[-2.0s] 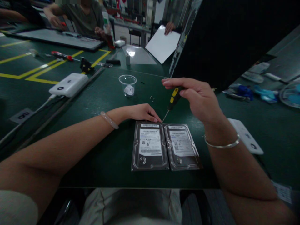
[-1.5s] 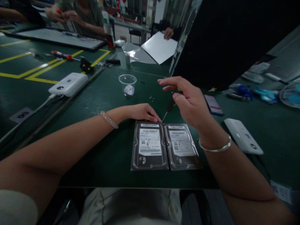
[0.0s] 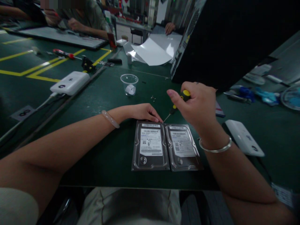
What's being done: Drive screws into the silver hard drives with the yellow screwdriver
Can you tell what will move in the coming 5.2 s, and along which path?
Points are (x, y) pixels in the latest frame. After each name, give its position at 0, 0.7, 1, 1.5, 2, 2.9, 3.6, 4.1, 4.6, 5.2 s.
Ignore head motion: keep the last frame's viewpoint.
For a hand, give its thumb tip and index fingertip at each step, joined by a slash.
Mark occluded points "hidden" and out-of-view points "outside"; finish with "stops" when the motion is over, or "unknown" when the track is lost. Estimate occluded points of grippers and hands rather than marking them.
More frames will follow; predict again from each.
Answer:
yellow and black screwdriver: (176, 106) (175, 104) (174, 103) (178, 103) (175, 102) (180, 104) (173, 103) (170, 102) (175, 102) (176, 102)
right hand: (166, 91)/(184, 100) (178, 103)/(171, 93) (181, 101)/(167, 87) (180, 96)/(174, 90) (182, 90)/(168, 85) (172, 88)/(184, 95) (181, 101)/(164, 86) (175, 98)/(160, 90) (179, 96)/(167, 86) (181, 97)/(169, 84)

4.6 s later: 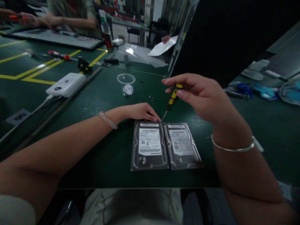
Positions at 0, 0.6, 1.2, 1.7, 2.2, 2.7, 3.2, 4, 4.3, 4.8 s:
right hand: (175, 95)/(163, 85) (177, 95)/(165, 82) (174, 95)/(161, 82) (163, 94)/(161, 84) (175, 95)/(165, 84) (173, 95)/(163, 85) (179, 98)/(169, 90) (172, 86)/(193, 96) (174, 93)/(168, 86) (169, 100)/(161, 100)

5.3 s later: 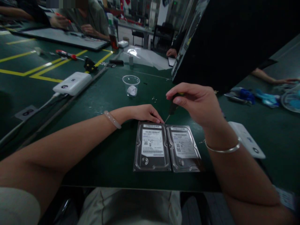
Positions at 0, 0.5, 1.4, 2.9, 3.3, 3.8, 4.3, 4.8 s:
yellow and black screwdriver: (173, 105) (175, 101) (175, 105) (177, 102) (174, 106) (180, 105) (180, 104) (176, 103)
right hand: (170, 100)/(166, 97) (179, 96)/(167, 85) (170, 95)/(168, 100) (184, 88)/(170, 86) (163, 100)/(169, 101) (179, 106)/(173, 73) (181, 87)/(173, 90) (181, 92)/(171, 94)

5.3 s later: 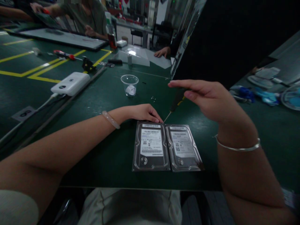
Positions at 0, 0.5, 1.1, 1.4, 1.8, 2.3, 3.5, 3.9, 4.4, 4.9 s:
right hand: (183, 94)/(169, 83) (170, 92)/(168, 78) (178, 94)/(170, 83) (180, 97)/(170, 86) (178, 93)/(166, 83) (173, 92)/(170, 82) (177, 91)/(172, 89) (186, 98)/(168, 89) (169, 93)/(171, 94) (172, 92)/(167, 92)

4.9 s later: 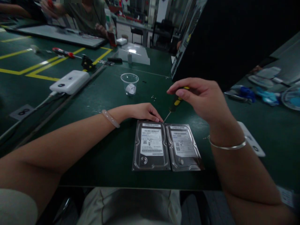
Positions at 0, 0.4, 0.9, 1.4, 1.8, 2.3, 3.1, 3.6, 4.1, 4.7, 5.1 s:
right hand: (173, 91)/(168, 91) (184, 88)/(172, 89) (178, 85)/(171, 88) (171, 90)/(169, 92) (178, 94)/(167, 80) (174, 92)/(168, 82) (177, 91)/(171, 80) (173, 91)/(170, 97) (182, 87)/(169, 95) (169, 95)/(174, 84) (176, 91)/(168, 87)

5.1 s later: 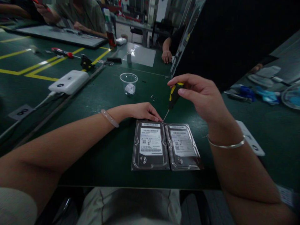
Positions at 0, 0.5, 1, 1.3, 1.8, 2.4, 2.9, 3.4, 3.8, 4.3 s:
yellow and black screwdriver: (173, 99) (174, 98) (172, 98) (174, 97) (176, 98) (166, 99) (179, 100) stops
left hand: (158, 122)/(162, 123) (158, 122)/(163, 123) (158, 121)/(162, 123) (159, 121)/(163, 123) (152, 119)/(154, 121) (198, 167)/(197, 166) (166, 163)/(181, 141) (133, 147)/(148, 113) (135, 143)/(154, 118) (135, 143)/(153, 123)
right hand: (175, 91)/(167, 86) (178, 95)/(168, 82) (172, 95)/(164, 82) (172, 98)/(169, 78) (174, 95)/(176, 76) (168, 99)/(153, 83) (178, 98)/(177, 80) (182, 95)/(185, 80) (180, 96)/(173, 80) (173, 97)/(178, 77)

